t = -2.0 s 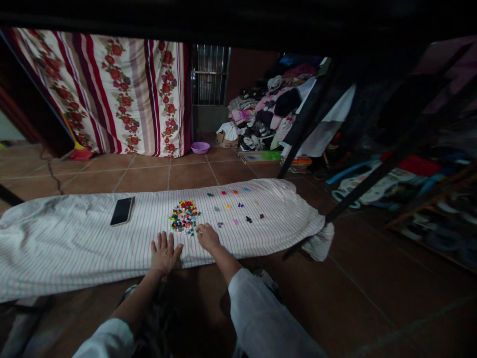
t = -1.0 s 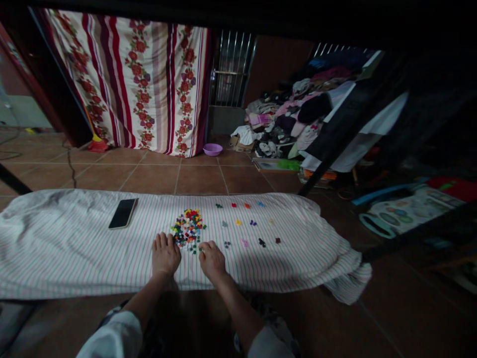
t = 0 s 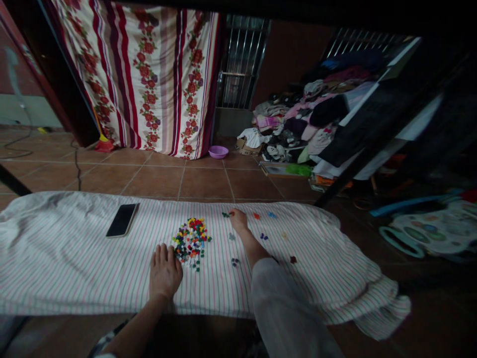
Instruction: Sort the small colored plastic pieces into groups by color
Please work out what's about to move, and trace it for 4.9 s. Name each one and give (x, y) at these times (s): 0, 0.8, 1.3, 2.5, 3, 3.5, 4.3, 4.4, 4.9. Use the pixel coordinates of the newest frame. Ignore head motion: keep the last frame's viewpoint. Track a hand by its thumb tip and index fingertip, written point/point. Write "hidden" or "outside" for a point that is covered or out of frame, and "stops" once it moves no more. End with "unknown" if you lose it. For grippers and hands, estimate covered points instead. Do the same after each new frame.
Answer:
right hand: (233, 215)/(228, 214) (230, 217)/(224, 213) (211, 217)/(205, 215) (194, 254)/(189, 242) (210, 248)/(205, 235) (193, 251)/(183, 241) (194, 250)/(183, 241) (193, 251)/(182, 242) (194, 244)/(186, 240)

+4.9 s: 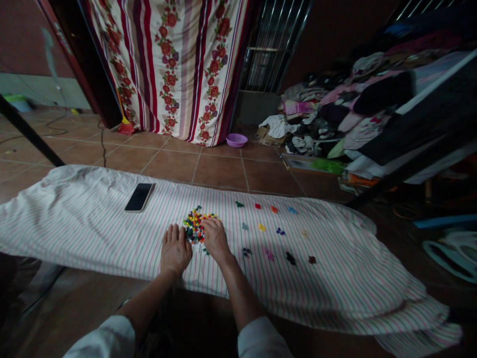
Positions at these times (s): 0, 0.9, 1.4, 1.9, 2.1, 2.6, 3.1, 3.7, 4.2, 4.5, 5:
small red plastic piece: (203, 221) (223, 222) (262, 208) (260, 206) (260, 206) (258, 207) hidden hidden hidden hidden hidden
small yellow plastic piece: hidden hidden hidden hidden hidden hidden hidden hidden (205, 227) (210, 223) (259, 218)
right hand: (206, 228)/(198, 223) (225, 224)/(221, 223) (264, 209)/(263, 206) (264, 209)/(258, 205) (264, 210)/(258, 204) (263, 210)/(258, 204) (216, 229)/(211, 225) (208, 230)/(205, 229) (206, 228)/(204, 228) (213, 225)/(209, 224) (259, 222)/(256, 219)

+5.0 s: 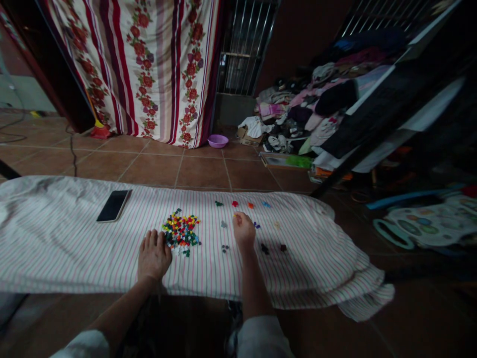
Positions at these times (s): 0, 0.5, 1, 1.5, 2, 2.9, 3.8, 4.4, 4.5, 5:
small gray plastic piece: hidden hidden hidden hidden hidden hidden (193, 222) (200, 221) (200, 220) (220, 217)
right hand: (236, 218)/(233, 215) (246, 222)/(243, 219) (244, 224)/(238, 218) (244, 222)/(239, 215) (200, 228)/(194, 227) (193, 230)/(187, 227) (195, 228)/(190, 225) (201, 220)/(198, 220) (201, 222)/(199, 220) (222, 221)/(218, 217)

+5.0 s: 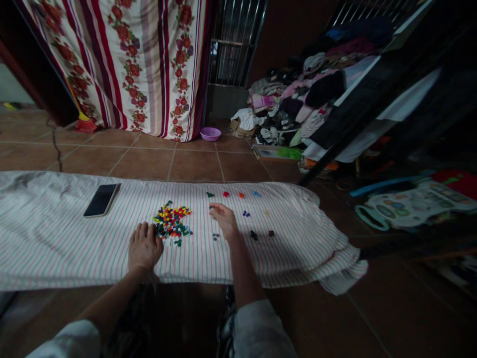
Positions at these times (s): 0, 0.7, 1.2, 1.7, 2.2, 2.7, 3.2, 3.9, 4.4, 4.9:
small gray plastic piece: (210, 207) (254, 217) (222, 226) (216, 225) (215, 227) (215, 230) (214, 229) hidden hidden hidden
small gray plastic piece: hidden hidden hidden hidden hidden hidden hidden hidden (191, 230) (213, 222)
right hand: (212, 210)/(209, 206) (257, 219)/(251, 216) (226, 228)/(221, 228) (220, 226)/(214, 226) (220, 229)/(214, 230) (220, 231)/(212, 231) (218, 230)/(211, 231) (196, 233)/(195, 231) (193, 233)/(190, 234) (216, 224)/(211, 225)

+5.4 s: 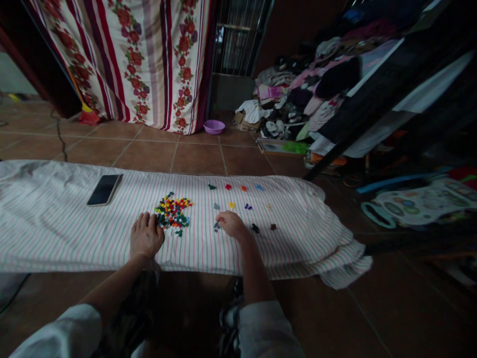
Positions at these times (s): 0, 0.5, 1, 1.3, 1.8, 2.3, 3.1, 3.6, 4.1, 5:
small gray plastic piece: hidden hidden hidden hidden hidden (180, 220) (181, 220) (182, 217) (213, 214) (216, 223)
right hand: (222, 222)/(216, 223) (222, 221)/(216, 222) (213, 218)/(208, 220) (189, 225)/(186, 228) (183, 222)/(181, 223) (182, 221)/(181, 223) (181, 222)/(182, 223) (185, 220)/(183, 222) (216, 216)/(211, 217) (222, 222)/(216, 224)

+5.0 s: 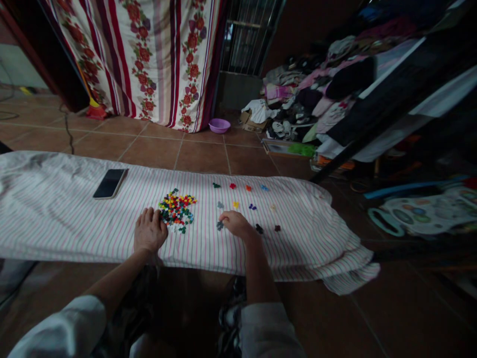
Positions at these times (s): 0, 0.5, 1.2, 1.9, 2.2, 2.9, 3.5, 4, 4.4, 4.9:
small beige plastic piece: hidden hidden hidden hidden hidden (186, 217) (200, 211) (263, 208) (279, 211) (277, 210)
right hand: (226, 221)/(220, 223) (226, 228)/(221, 222) (220, 233)/(217, 227) (212, 217)/(208, 220) (198, 217)/(192, 220) (191, 221)/(187, 221) (203, 214)/(199, 214) (263, 208)/(261, 208) (282, 213)/(280, 212) (277, 211)/(277, 210)

